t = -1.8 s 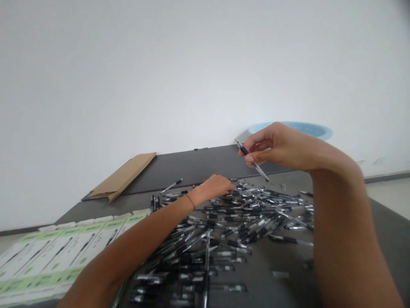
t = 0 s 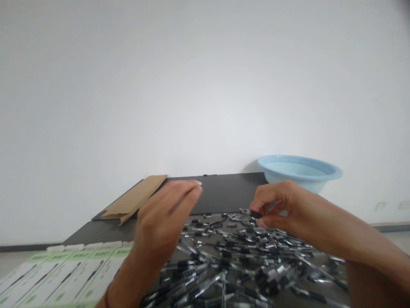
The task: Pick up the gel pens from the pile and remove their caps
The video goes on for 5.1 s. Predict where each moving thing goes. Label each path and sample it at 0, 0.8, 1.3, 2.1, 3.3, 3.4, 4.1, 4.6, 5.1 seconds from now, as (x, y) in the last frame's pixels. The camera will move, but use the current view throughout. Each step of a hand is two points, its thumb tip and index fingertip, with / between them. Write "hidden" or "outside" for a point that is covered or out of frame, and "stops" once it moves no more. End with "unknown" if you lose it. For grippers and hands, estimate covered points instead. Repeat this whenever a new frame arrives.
clear gel pen barrel with black grip: (264, 219) (256, 222) (251, 219) (251, 221) (249, 220) (249, 219) (249, 222) (266, 205) (277, 203)
silver pen tip cone: (200, 183) (229, 214) (230, 214) (229, 215) (228, 215) (230, 215) (230, 218) hidden hidden
left hand: (193, 198)/(203, 192) (224, 216)/(231, 221) (231, 219)/(233, 205) (233, 222)/(233, 215) (233, 223)/(233, 209) (230, 218)/(229, 218) (229, 218)/(231, 219) (211, 226)/(206, 233) (212, 238)/(214, 235)
right hand: (260, 221)/(253, 215) (254, 226)/(245, 226) (250, 223)/(241, 222) (249, 224)/(240, 223) (249, 225)/(240, 222) (249, 225)/(241, 222) (249, 226)/(241, 221) (264, 208)/(261, 212) (269, 204)/(270, 210)

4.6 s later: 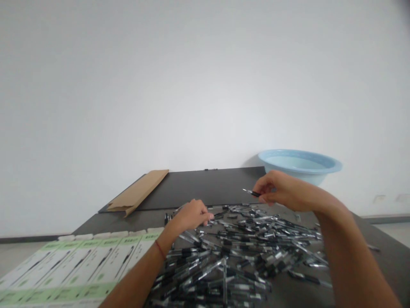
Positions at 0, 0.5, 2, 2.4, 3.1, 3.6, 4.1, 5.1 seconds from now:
clear gel pen barrel with black grip: (264, 197) (275, 195) (312, 284) (327, 272) (348, 276) (362, 257) (390, 284) (398, 295)
left hand: (212, 217)/(207, 224) (213, 228)/(214, 225) outside outside outside outside outside outside
right hand: (262, 200)/(260, 204) (268, 196)/(268, 201) (318, 285)/(307, 293) (326, 276)/(315, 277) (351, 280)/(334, 279) (361, 259)/(345, 256) (386, 281)/(386, 277) outside

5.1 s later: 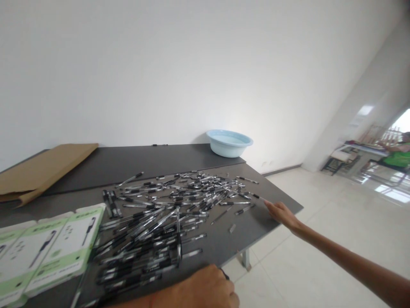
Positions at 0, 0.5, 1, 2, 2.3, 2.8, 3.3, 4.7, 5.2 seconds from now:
clear gel pen barrel with black grip: (260, 198) (260, 198) (260, 198) (260, 198) (261, 197) (261, 195) (170, 169) (185, 152) (183, 154)
left hand: outside/(225, 305) outside outside outside outside outside unknown
right hand: (264, 200)/(275, 217) (262, 193)/(276, 205) (261, 203)/(274, 217) (261, 191)/(271, 200) (261, 200)/(259, 194) (258, 196)/(262, 197) (171, 170)/(164, 172) (182, 155)/(181, 155) (180, 156)/(181, 157)

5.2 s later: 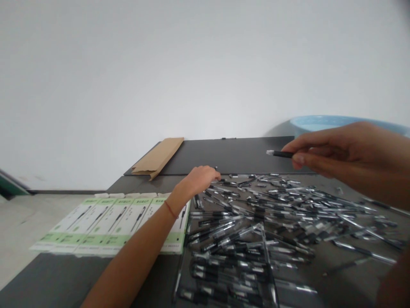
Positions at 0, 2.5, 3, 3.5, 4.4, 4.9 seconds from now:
clear gel pen barrel with black grip: (297, 157) (294, 156) (303, 152) (382, 111) (302, 146) (286, 155)
black ink refill with clear end: hidden hidden hidden (140, 132) (220, 145) (232, 150)
left hand: (212, 181)/(219, 183) (222, 187)/(226, 190) (210, 174)/(213, 176) (135, 137)/(136, 139) (209, 150)/(216, 143) (220, 156)/(227, 145)
right hand: (292, 160)/(283, 158) (290, 159)/(277, 160) (298, 155)/(284, 156) (372, 114)/(357, 115) (298, 148)/(281, 147) (281, 157)/(265, 158)

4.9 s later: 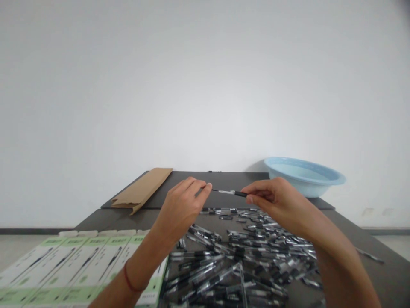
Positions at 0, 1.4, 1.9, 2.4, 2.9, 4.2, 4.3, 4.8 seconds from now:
clear gel pen barrel with black grip: (251, 196) (245, 201) (245, 191) (255, 182) (261, 180) (270, 178) stops
black ink refill with clear end: (214, 190) (226, 199) hidden hidden hidden hidden hidden hidden
silver pen tip cone: hidden hidden hidden hidden hidden (234, 214) (242, 219) (245, 227)
left hand: (205, 194)/(211, 186) (222, 203)/(230, 183) (188, 181)/(194, 172) (187, 214)/(198, 212) (201, 229)/(205, 235) (236, 219)/(235, 216) (246, 225)/(246, 220) (255, 235)/(257, 228)
right hand: (247, 198)/(238, 198) (242, 202)/(235, 208) (243, 195)/(239, 192) (250, 179)/(247, 183) (256, 178)/(252, 180) (263, 178)/(260, 178) stops

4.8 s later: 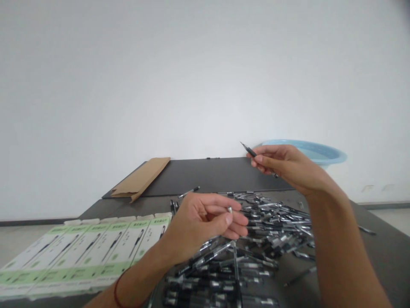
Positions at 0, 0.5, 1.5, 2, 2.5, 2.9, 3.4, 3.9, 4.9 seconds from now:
clear gel pen barrel with black grip: (259, 159) (259, 160) (259, 160) (242, 182) (234, 195) (243, 196) (240, 197) (241, 194) (247, 196)
silver pen tip cone: (230, 210) (227, 214) (228, 220) (221, 217) (227, 209) (234, 209) (230, 211) (233, 207) (212, 199)
left hand: (239, 217)/(243, 210) (240, 218)/(248, 213) (247, 235)/(240, 230) (243, 230)/(219, 233) (239, 214)/(238, 228) (239, 212)/(242, 225) (242, 222)/(228, 226) (235, 209)/(243, 220) (207, 207)/(209, 216)
right hand: (253, 159)/(249, 161) (253, 159)/(250, 162) (251, 160)/(247, 161) (235, 204)/(228, 195) (228, 216)/(226, 215) (237, 218)/(230, 211) (233, 221)/(225, 213) (237, 219)/(229, 210) (240, 200)/(238, 205)

